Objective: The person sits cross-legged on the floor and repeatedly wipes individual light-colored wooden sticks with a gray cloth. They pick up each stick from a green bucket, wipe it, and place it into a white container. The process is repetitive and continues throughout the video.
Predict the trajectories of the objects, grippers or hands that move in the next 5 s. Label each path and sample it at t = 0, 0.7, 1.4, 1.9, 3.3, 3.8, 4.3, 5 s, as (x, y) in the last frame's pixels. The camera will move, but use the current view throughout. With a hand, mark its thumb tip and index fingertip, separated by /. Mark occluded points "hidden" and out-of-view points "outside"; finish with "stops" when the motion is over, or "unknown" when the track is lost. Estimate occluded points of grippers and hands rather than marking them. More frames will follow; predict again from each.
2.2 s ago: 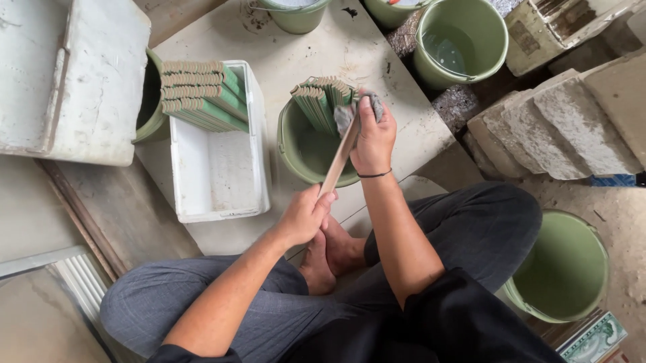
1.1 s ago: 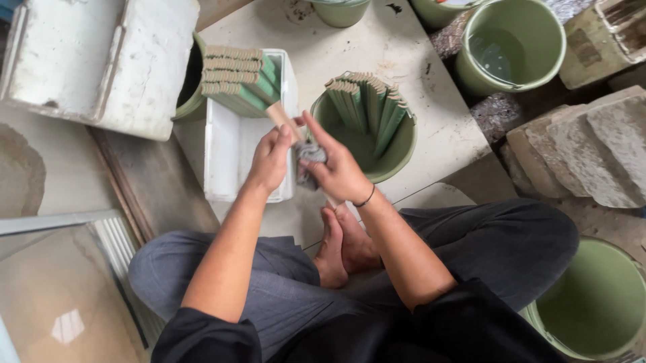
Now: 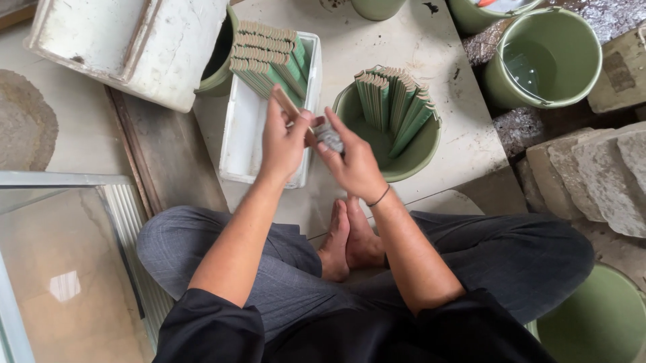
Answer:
gray cloth: (328, 137) (362, 135) (361, 132) (482, 106) (397, 116) (423, 116) (427, 115) (375, 124)
green and tan wooden stick: (298, 116) (279, 90) (283, 93) hidden hidden hidden hidden hidden
green and tan wooden stick: hidden hidden hidden hidden (389, 132) (396, 157) (403, 159) (376, 124)
left hand: (306, 113)/(273, 86) (279, 86)/(272, 76) (278, 83)/(274, 84) (319, 95)/(317, 89) (382, 190)/(369, 163) (382, 187)/(383, 201) (383, 193)/(394, 192) (362, 152)/(348, 155)
right hand: (321, 146)/(325, 108) (359, 140)/(357, 107) (356, 141)/(355, 108) (510, 99)/(531, 80) (397, 112)/(413, 90) (442, 105)/(430, 97) (443, 103)/(446, 92) (369, 123)/(396, 88)

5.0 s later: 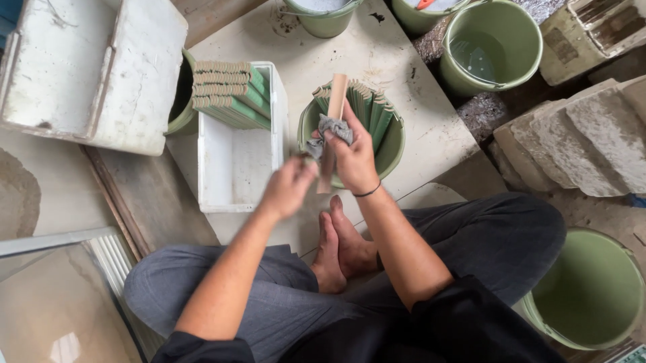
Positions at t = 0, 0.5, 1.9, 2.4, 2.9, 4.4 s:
gray cloth: (331, 134) (296, 176) (350, 133) (356, 130) (367, 126) (378, 120)
green and tan wooden stick: (332, 133) (251, 133) (246, 118) (251, 116) (255, 117) hidden
left hand: (322, 162)/(313, 167) (209, 87)/(237, 106) (238, 122)/(242, 105) (246, 118)/(242, 118) (251, 117)/(242, 121) (339, 125)/(339, 121)
right hand: (325, 133)/(343, 98) (287, 177)/(282, 134) (352, 115)/(351, 105) (360, 112)/(360, 104) (376, 104)/(376, 96) (404, 94)/(374, 98)

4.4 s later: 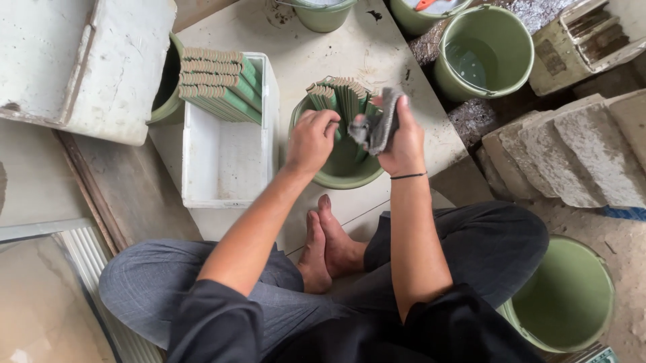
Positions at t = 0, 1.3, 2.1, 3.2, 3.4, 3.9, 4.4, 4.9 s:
gray cloth: (378, 123) (377, 122) (328, 136) (330, 137) (330, 136) (328, 140) (339, 138) (414, 119)
green and tan wooden stick: (336, 131) (358, 170) (329, 128) (240, 98) (240, 107) (244, 106) (247, 107) hidden
left hand: (337, 125)/(337, 120) (350, 205)/(357, 208) (317, 167)/(312, 184) (240, 97)/(225, 77) (245, 106)/(235, 94) (249, 109)/(237, 103) (248, 113)/(238, 110) (337, 125)/(336, 92)
right hand: (406, 98)/(375, 100) (382, 105)/(382, 92) (319, 131)/(332, 98) (322, 129)/(322, 115) (322, 128)/(322, 114) (320, 131)/(320, 117) (331, 127)/(332, 112) (427, 95)/(436, 77)

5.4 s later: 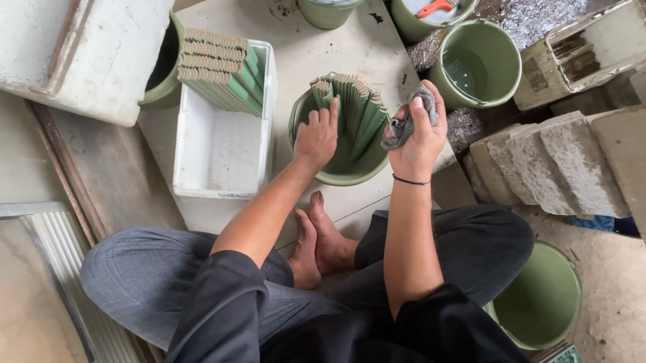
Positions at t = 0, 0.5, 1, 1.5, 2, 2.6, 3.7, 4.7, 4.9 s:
gray cloth: (409, 120) (410, 121) (346, 124) (362, 119) (378, 113) (368, 117) (317, 150) (335, 136) (335, 134)
green and tan wooden stick: hidden (338, 135) (342, 137) (355, 129) (362, 155) (359, 154) (263, 111) (241, 102) (244, 102)
left hand: (333, 134)/(334, 103) (343, 124)/(341, 113) (341, 183)/(354, 183) (339, 175)/(340, 163) (347, 191)/(346, 178) (350, 193)/(350, 188) (282, 145)/(294, 132) (246, 102)/(238, 102) (244, 104)/(233, 106)
right hand: (420, 100)/(429, 83) (436, 96)/(424, 84) (372, 107)/(359, 92) (356, 115)/(391, 93) (383, 104)/(409, 83) (379, 108)/(394, 88) (306, 152)/(298, 127) (326, 129)/(329, 107) (326, 128)/(330, 107)

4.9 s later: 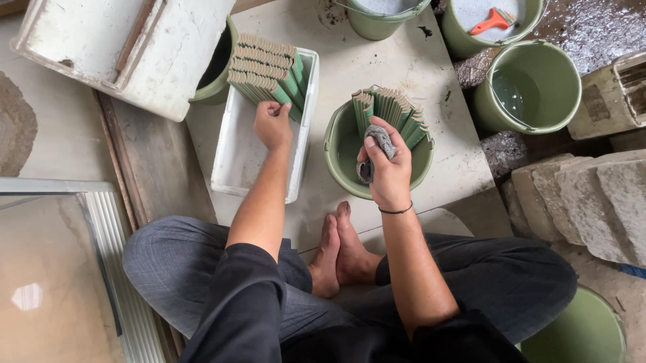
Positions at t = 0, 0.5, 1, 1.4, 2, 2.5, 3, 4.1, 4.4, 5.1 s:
gray cloth: (376, 146) (479, 141) (510, 151) (497, 151) (413, 140) (401, 137) (419, 133) (328, 181) (355, 160) (355, 157)
green and tan wooden stick: hidden hidden hidden hidden (396, 141) (388, 156) (394, 176) (265, 131) (227, 118) (249, 109)
left hand: (287, 105)/(277, 107) (288, 105)/(282, 106) (373, 140)/(370, 111) (374, 136)/(366, 111) (401, 163)/(409, 162) (376, 190)/(382, 196) (381, 212)/(382, 226) (218, 92)/(236, 95) (188, 87)/(197, 69) (240, 100)/(232, 95)
right hand: (368, 139)/(375, 118) (496, 125)/(511, 110) (536, 139)/(555, 123) (521, 137)/(539, 119) (434, 131)/(409, 122) (393, 136)/(426, 112) (420, 127)/(440, 108) (317, 189)/(313, 143) (344, 161)/(344, 129) (347, 158)/(345, 128)

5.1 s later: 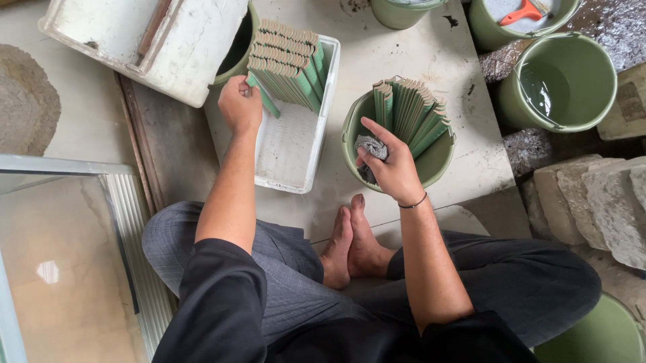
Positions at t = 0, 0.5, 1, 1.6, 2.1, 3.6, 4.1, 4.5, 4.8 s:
gray cloth: (371, 149) (369, 150) (367, 150) (448, 132) (467, 131) (444, 130) (425, 129) (361, 162) (343, 174)
green and tan wooden stick: hidden hidden hidden hidden (391, 120) (411, 171) (403, 162) (365, 193) (302, 132)
left hand: (256, 88)/(248, 82) (253, 83)/(247, 80) (250, 83)/(245, 79) (310, 92)/(316, 81) (394, 137)/(392, 116) (392, 206)/(391, 196) (392, 186)/(392, 196) (355, 121)/(357, 128) (266, 86)/(288, 91)
right hand: (364, 150)/(363, 120) (359, 151)/(359, 120) (357, 150)/(357, 121) (472, 112)/(485, 92) (507, 120)/(510, 101) (452, 122)/(467, 108) (429, 122)/(460, 97) (353, 157)/(382, 109) (329, 187)/(336, 135)

